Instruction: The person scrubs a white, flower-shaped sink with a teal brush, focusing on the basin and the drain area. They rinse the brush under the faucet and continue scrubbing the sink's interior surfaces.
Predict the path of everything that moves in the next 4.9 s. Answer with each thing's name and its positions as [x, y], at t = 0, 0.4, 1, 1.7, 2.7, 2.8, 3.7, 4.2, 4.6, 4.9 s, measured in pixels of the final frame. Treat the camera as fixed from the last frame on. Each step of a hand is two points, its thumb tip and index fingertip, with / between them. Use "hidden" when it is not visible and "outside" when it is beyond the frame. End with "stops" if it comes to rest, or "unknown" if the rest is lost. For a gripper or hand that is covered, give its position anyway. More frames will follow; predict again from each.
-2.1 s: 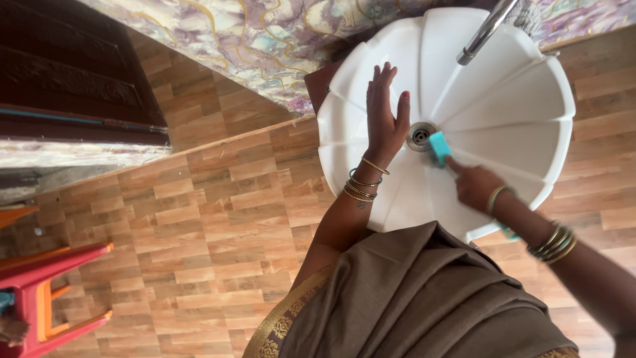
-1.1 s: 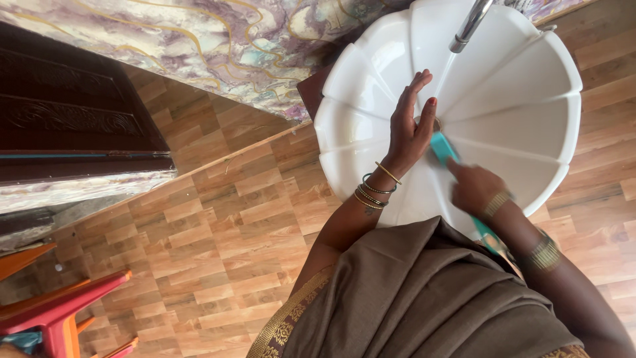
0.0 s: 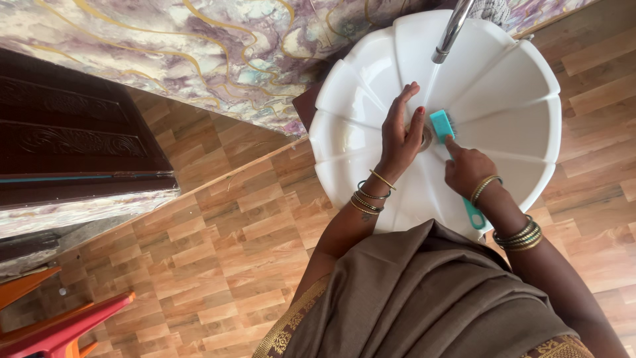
teal scrub brush: [447, 136] [447, 139] [449, 136] [461, 89] [427, 94] [422, 134] [400, 114] [383, 132] [362, 170] [422, 146]
left hand: [422, 108]/[417, 86] [422, 108]/[417, 86] [419, 107]/[416, 87] [415, 106]/[415, 89] [400, 104]/[403, 88] [398, 103]/[403, 87] [374, 112]/[388, 98] [366, 114]/[380, 102] [368, 115]/[382, 102] [369, 114]/[385, 105]
right hand: [451, 164]/[450, 137] [457, 170]/[456, 143] [458, 160]/[454, 131] [463, 123]/[468, 90] [436, 133]/[435, 96] [431, 156]/[424, 122] [412, 143]/[402, 116] [402, 163]/[388, 133] [402, 189]/[388, 177] [444, 178]/[424, 148]

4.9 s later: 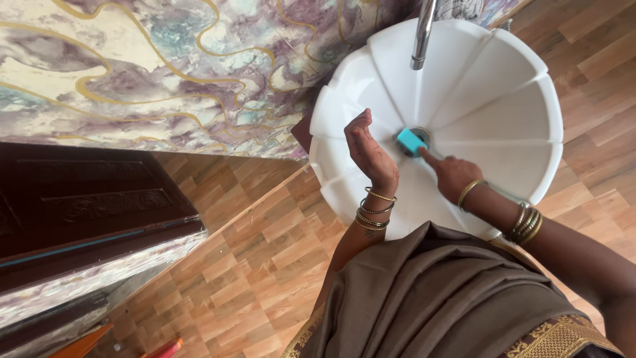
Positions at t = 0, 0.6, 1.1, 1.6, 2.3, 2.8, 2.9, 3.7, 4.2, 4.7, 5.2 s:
teal scrub brush: [418, 148] [427, 190] [465, 191] [472, 174] [447, 146] [456, 115] [429, 141] [435, 94] [411, 107] [400, 141] [407, 129]
left hand: [354, 132]/[368, 119] [365, 120]/[377, 110] [369, 120]/[380, 114] [370, 117]/[384, 114] [373, 114]/[387, 112] [372, 113]/[384, 111] [372, 113]/[385, 110] [377, 109]/[390, 106] [368, 126]/[373, 120] [335, 142]/[338, 134] [327, 140]/[328, 135]
right hand: [445, 176]/[421, 149] [460, 190]/[428, 183] [477, 192]/[473, 194] [487, 171]/[477, 175] [464, 157]/[452, 149] [482, 148]/[462, 118] [459, 162]/[439, 134] [466, 122]/[442, 94] [448, 133]/[418, 110] [437, 134]/[401, 132] [430, 122]/[403, 126]

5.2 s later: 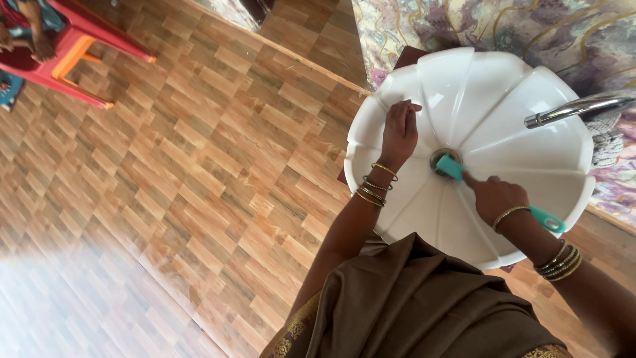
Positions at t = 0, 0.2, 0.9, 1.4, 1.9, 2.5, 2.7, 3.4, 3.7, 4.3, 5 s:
teal scrub brush: [460, 173] [451, 167] [456, 166] [453, 155] [459, 165] [450, 167] [464, 155] [447, 160] [461, 157] [458, 171] [457, 162]
left hand: [413, 110]/[418, 107] [419, 112]/[422, 109] [423, 110]/[428, 104] [425, 110]/[431, 106] [425, 108]/[430, 103] [423, 109]/[427, 105] [422, 109]/[426, 105] [423, 111]/[427, 106] [424, 112]/[429, 108] stops
right hand: [479, 189]/[460, 168] [478, 183]/[456, 164] [484, 184]/[458, 165] [487, 176]/[461, 159] [485, 181]/[458, 164] [483, 185]/[455, 164] [486, 178]/[463, 160] [478, 181]/[455, 161] [481, 180]/[460, 159] [477, 186]/[453, 167] [479, 179]/[458, 163]

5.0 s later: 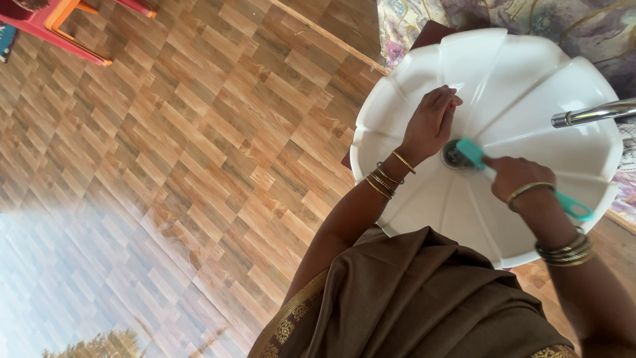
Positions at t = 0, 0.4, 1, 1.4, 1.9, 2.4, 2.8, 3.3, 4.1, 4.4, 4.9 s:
teal scrub brush: [479, 158] [476, 152] [511, 127] [497, 128] [516, 50] [491, 56] [492, 82] [507, 99] [508, 132] [483, 101] [506, 126]
left hand: [452, 107]/[458, 102] [452, 107]/[457, 102] [453, 107]/[459, 102] [457, 102]/[461, 98] [458, 89]/[452, 79] [446, 90]/[441, 84] [439, 101]/[435, 98] [450, 116]/[447, 110] [451, 122]/[451, 121] [448, 119]/[445, 120] [451, 124]/[451, 122]
right hand: [501, 179]/[479, 158] [496, 179]/[476, 157] [525, 166]/[514, 131] [515, 157]/[502, 128] [527, 86]/[521, 56] [507, 82]/[499, 62] [515, 104]/[496, 81] [534, 123]/[510, 101] [537, 148]/[511, 127] [508, 132]/[495, 106] [531, 151]/[509, 124]

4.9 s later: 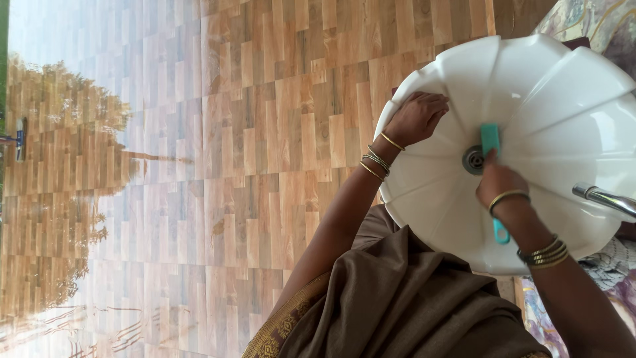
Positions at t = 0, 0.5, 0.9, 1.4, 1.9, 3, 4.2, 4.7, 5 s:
teal scrub brush: [491, 148] [491, 147] [484, 152] [474, 158] [471, 161] [406, 185] [378, 209] [374, 193] [389, 223]
left hand: [441, 114]/[444, 112] [447, 123]/[452, 108] [445, 123]/[448, 110] [445, 125]/[446, 114] [443, 127]/[445, 117] [379, 135]/[390, 131] [392, 149]/[403, 145] [391, 153]/[406, 152] [395, 152]/[407, 153]
right hand: [487, 182]/[497, 148] [483, 176]/[500, 143] [477, 179]/[493, 146] [469, 189]/[482, 155] [469, 191]/[481, 157] [379, 208]/[408, 185] [360, 232]/[378, 213] [360, 217]/[375, 199] [374, 242]/[387, 225]

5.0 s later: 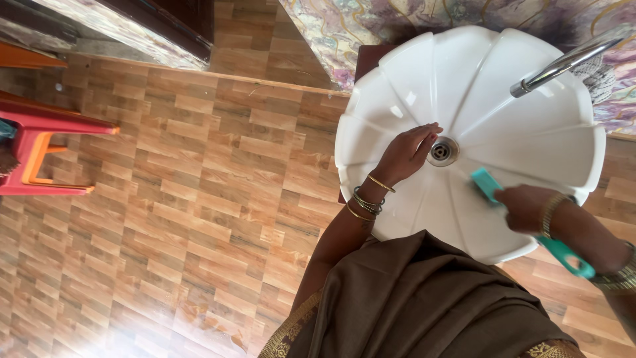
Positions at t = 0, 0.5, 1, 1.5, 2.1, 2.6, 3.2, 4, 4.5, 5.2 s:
teal scrub brush: [494, 192] [505, 177] [521, 151] [520, 121] [490, 116] [476, 118] [445, 141] [427, 92] [409, 113] [420, 127]
left hand: [433, 137]/[439, 131] [433, 137]/[439, 131] [430, 138]/[436, 131] [427, 136]/[432, 131] [425, 135]/[431, 128] [425, 132]/[430, 125] [423, 127]/[429, 118] [401, 113]/[410, 98] [396, 112]/[408, 97] [394, 112]/[402, 94]
right hand: [510, 215]/[494, 197] [515, 203]/[503, 177] [514, 181]/[522, 149] [508, 160]/[518, 129] [489, 155]/[498, 117] [478, 158]/[483, 119] [448, 173]/[453, 137] [431, 132]/[434, 95] [423, 153]/[416, 119] [434, 167]/[428, 128]

